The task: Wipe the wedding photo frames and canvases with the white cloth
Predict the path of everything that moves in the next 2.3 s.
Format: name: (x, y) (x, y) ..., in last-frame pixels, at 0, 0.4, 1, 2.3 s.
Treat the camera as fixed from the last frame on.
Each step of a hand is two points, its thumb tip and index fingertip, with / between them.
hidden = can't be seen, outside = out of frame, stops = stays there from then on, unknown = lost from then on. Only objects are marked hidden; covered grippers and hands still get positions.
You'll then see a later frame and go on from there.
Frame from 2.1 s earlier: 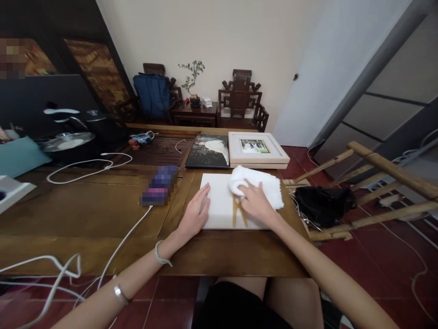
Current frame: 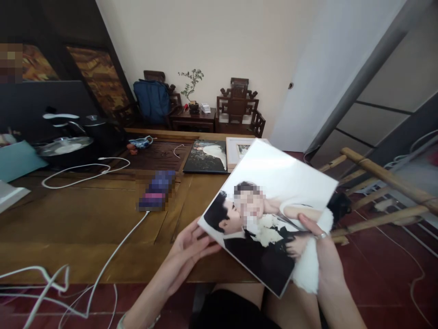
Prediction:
white cloth: (312, 258) (311, 232) (311, 200) (270, 219)
white couple close-up canvas: (267, 215) (229, 241) (199, 207) (197, 144)
left hand: (210, 237)/(210, 212) (196, 253)/(189, 224) (168, 230)/(159, 201) (205, 176)/(205, 174)

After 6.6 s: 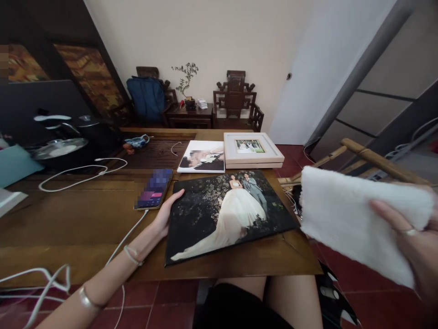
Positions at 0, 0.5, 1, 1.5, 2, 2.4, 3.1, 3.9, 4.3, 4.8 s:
white cloth: (363, 222) (348, 213) (282, 216) (279, 215) (277, 220) (274, 226) (262, 178) (258, 177) (274, 225) (264, 179)
dark wedding gown canvas: (228, 213) (236, 204) stops
left hand: (186, 194)/(194, 195) (199, 184)/(204, 188) (204, 188)/(205, 189) (205, 199)/(196, 196) (208, 208)/(205, 190) (209, 208)/(212, 195) (209, 207)/(212, 193) (209, 206)/(211, 192) stops
right hand: (371, 201)/(376, 201) (355, 201)/(377, 207) (280, 231)/(276, 240) (286, 237)/(270, 240) unknown

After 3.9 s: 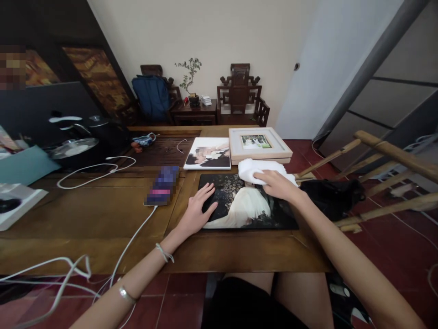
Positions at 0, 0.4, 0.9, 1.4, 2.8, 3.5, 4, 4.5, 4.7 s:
white cloth: (264, 173) (281, 221) (270, 175) (286, 231) (242, 174) (253, 213) (227, 192) (274, 195) (245, 175)
left hand: (216, 202)/(217, 189) (216, 202)/(217, 189) (216, 200)/(218, 188) (216, 200)/(217, 186) (211, 198)/(216, 186) (211, 198)/(216, 186) (193, 188)/(201, 177) (214, 201)/(218, 189) (214, 200)/(218, 189)
right hand: (269, 186)/(253, 182) (295, 249)/(274, 250) (278, 190)/(261, 185) (300, 259)/(280, 263) (241, 186)/(225, 182) (258, 239)/(233, 236) (221, 210)/(208, 209) (281, 217)/(258, 213) (246, 188)/(230, 183)

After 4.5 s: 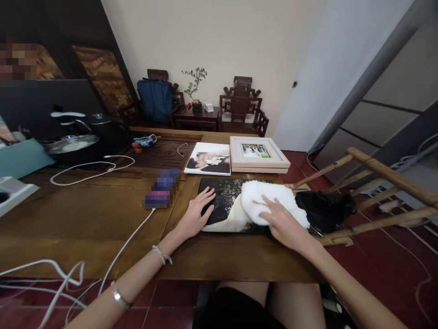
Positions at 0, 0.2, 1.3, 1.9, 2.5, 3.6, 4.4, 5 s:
white cloth: (272, 204) (245, 183) (286, 237) (268, 188) (271, 207) (255, 191) (255, 221) (248, 210)
right hand: (279, 226)/(257, 221) (246, 195)/(230, 189) (309, 274)/(284, 274) (279, 206)/(263, 203) (285, 231)/(265, 228) (262, 207)/(244, 203) (261, 250)/(235, 242) (245, 234)/(228, 232)

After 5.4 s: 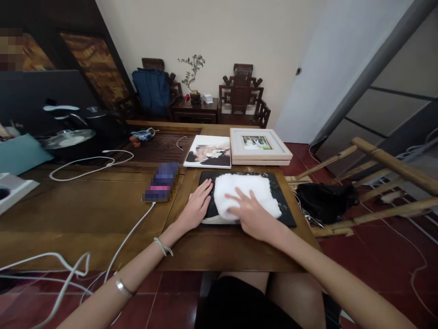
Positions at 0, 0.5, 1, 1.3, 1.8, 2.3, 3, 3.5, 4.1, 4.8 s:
white cloth: (246, 196) (229, 208) (253, 182) (223, 173) (277, 190) (277, 201) (289, 215) (270, 178) (288, 230) (259, 185)
left hand: (211, 196)/(216, 184) (199, 189)/(204, 174) (213, 199)/(218, 187) stops
right hand: (248, 217)/(226, 212) (222, 234)/(212, 237) (251, 198)/(234, 191) (218, 182)/(205, 180) (285, 210)/(266, 205) (290, 224)/(269, 221) (304, 246)/(287, 248) (283, 194)/(273, 194) (309, 266)/(287, 268) (264, 203)/(244, 197)

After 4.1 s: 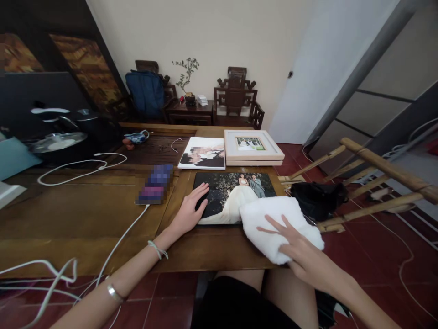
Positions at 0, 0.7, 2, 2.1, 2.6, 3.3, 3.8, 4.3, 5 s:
white cloth: (280, 227) (252, 184) (243, 230) (241, 217) (234, 175) (242, 184) (225, 214) (238, 177) (266, 177)
left hand: (208, 200)/(212, 188) (207, 200)/(212, 188) (205, 199)/(209, 186) (204, 198)/(209, 186) (203, 197)/(209, 186) (204, 198)/(209, 185) (194, 192)/(200, 177) (207, 200)/(211, 187) (206, 200)/(211, 186)
right hand: (299, 260)/(279, 264) (257, 201)/(238, 197) (244, 261)/(224, 260) (244, 244)/(222, 241) (233, 189)/(218, 184) (241, 200)/(224, 194) (222, 244)/(209, 248) (233, 188)/(219, 182) (273, 191)/(258, 189)

